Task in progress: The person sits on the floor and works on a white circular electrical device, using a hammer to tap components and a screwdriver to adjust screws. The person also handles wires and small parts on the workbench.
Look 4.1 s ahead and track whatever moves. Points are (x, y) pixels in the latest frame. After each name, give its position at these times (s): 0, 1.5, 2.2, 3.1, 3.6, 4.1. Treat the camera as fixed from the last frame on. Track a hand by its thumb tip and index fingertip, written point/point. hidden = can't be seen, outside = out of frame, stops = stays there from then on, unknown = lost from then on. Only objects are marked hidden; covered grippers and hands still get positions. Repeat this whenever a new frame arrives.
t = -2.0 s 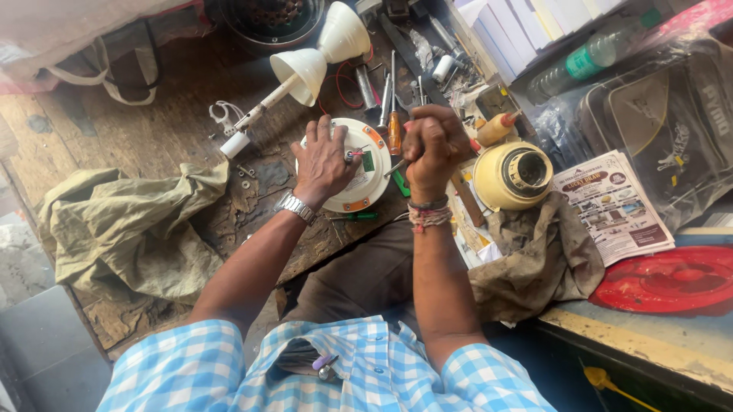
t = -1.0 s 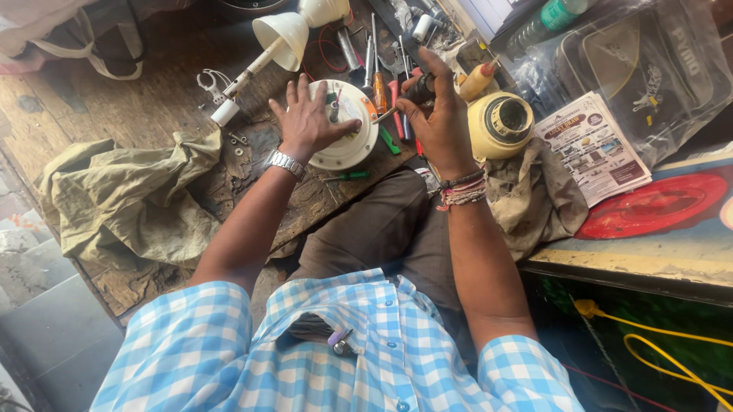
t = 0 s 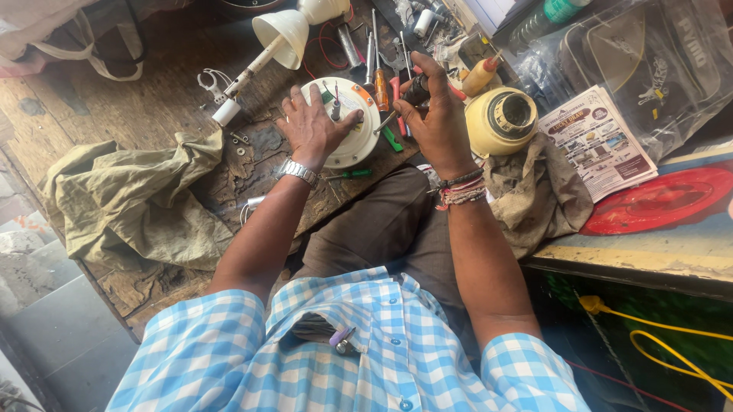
right hand: (394, 104)/(414, 54) (391, 102)/(417, 51) (384, 103)/(388, 55) (388, 103)/(405, 57) stops

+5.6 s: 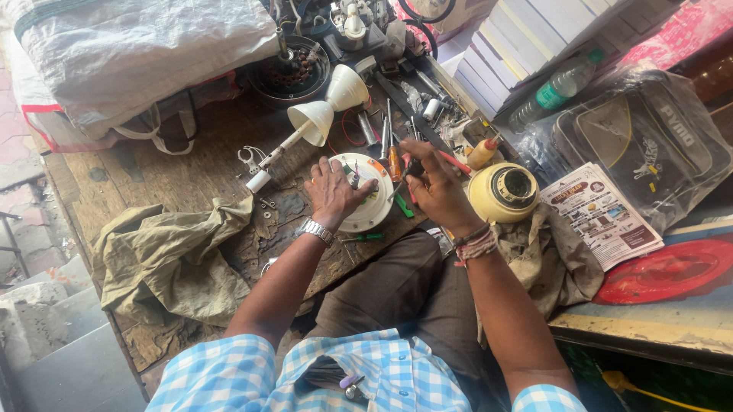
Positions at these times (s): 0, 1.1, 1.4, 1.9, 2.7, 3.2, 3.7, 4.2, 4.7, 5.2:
large dark-handled screwdriver: (408, 172) (408, 172) (399, 173) (413, 174) (405, 172) (411, 171) (409, 171) (404, 172) (413, 175) (421, 164)
left hand: (375, 184)/(332, 162) (369, 179)/(335, 165) (368, 179)/(336, 164) (369, 178)/(334, 164) (366, 177)/(332, 160) (366, 178)/(333, 162) (370, 183)/(335, 161) (371, 183)/(356, 158) (370, 181)/(354, 157) (373, 204)/(343, 158)
right hand: (402, 180)/(404, 144) (397, 173)/(410, 143) (395, 183)/(391, 150) (411, 172)/(416, 146) (398, 175)/(402, 146) (405, 173)/(411, 143) (412, 157)/(407, 145) (407, 161)/(394, 161) (426, 148)/(420, 144) (417, 158)/(432, 124)

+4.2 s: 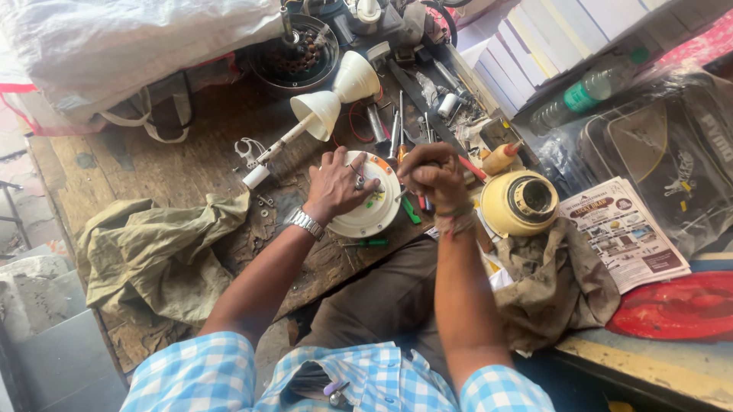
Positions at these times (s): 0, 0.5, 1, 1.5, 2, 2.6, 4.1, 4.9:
large dark-handled screwdriver: (413, 183) (423, 184) (433, 175) (439, 177) (429, 173) (428, 178) (426, 178) (418, 175)
left hand: (377, 185)/(362, 156) (375, 182)/(360, 155) (378, 208)/(348, 156) (384, 199)/(362, 158) (384, 199)/(363, 158) (384, 200)/(365, 158) (370, 182)/(364, 160) (370, 182)/(364, 158)
right hand: (417, 171)/(404, 170) (439, 155)/(434, 151) (429, 168)/(449, 132) (436, 174)/(449, 157) (426, 170)/(434, 156) (450, 142)/(443, 160) (448, 143)/(437, 159) (430, 152)/(417, 158)

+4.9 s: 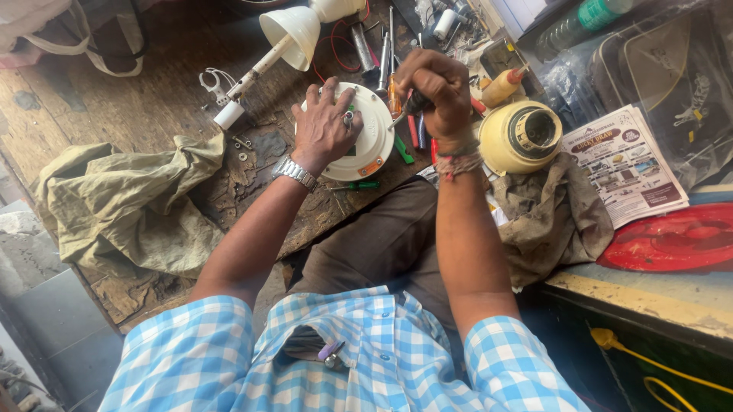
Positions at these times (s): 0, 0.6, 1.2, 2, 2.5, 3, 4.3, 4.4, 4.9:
large dark-handled screwdriver: (412, 105) (414, 101) (427, 123) (420, 117) (418, 112) (415, 103) (434, 111) (427, 111) (417, 118)
left hand: (358, 118)/(350, 90) (357, 120)/(349, 83) (358, 134)/(318, 93) (360, 119)/(356, 91) (364, 119)/(355, 91) (361, 122)/(348, 94) (342, 154)/(299, 100) (332, 163)/(291, 114) (341, 119)/(340, 93)
right hand: (426, 76)/(410, 84) (426, 60)/(414, 63) (455, 81)/(444, 80) (440, 80)/(421, 91) (443, 65)/(424, 72) (433, 71)/(421, 85) (439, 136)/(445, 116) (430, 142)/(431, 121) (371, 164)/(394, 142)

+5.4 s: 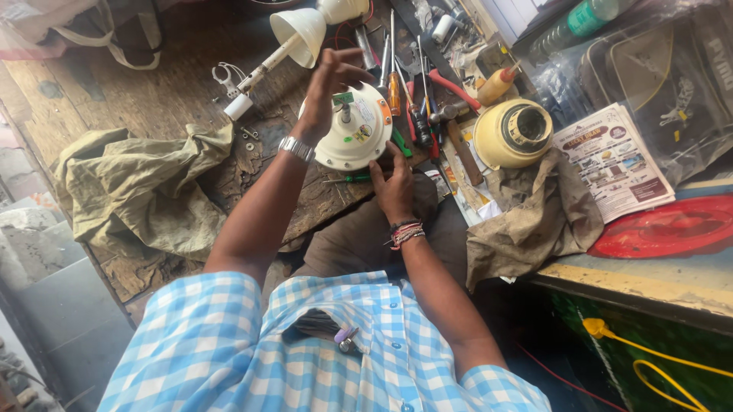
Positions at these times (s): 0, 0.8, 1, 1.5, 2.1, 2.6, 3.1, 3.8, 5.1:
left hand: (325, 60)/(358, 62) (349, 167)/(321, 108) (349, 163)/(322, 107) (353, 116)/(344, 106) (351, 113)/(353, 104) (351, 115)/(346, 103) (353, 151)/(329, 104) (352, 161)/(327, 100) (351, 162)/(327, 99)
right hand: (371, 159)/(388, 139) (370, 163)/(386, 142) (370, 163)/(386, 143) (370, 163)/(386, 143) (371, 165)/(386, 143) (372, 166)/(385, 144) (372, 166)/(385, 144) (373, 166)/(384, 144) (353, 185)/(361, 175)

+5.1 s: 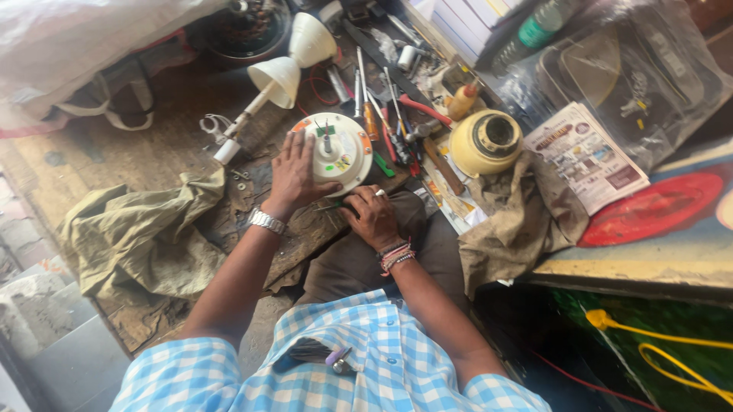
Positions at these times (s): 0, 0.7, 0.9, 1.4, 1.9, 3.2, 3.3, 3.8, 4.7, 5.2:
small green-handled screwdriver: (340, 205) (342, 204) (359, 197) (365, 174) (341, 132) (346, 133) (348, 135) (340, 142) stops
left hand: (338, 188)/(309, 134) (339, 185)/(310, 133) (331, 155)/(320, 133) (330, 134)/(334, 128) (330, 135)/(333, 133) (334, 136)/(335, 132) (332, 134)/(332, 132) (327, 125)/(328, 125) (317, 115)/(309, 105) (310, 114)/(301, 106)
right hand: (342, 209)/(348, 199) (354, 207)/(348, 198) (361, 204)/(364, 184) (353, 177)/(355, 160) (326, 132)/(330, 126) (335, 132)/(339, 130) (335, 132)/(338, 132) (325, 142)/(330, 140) (323, 136)/(322, 128) (324, 133)/(328, 130)

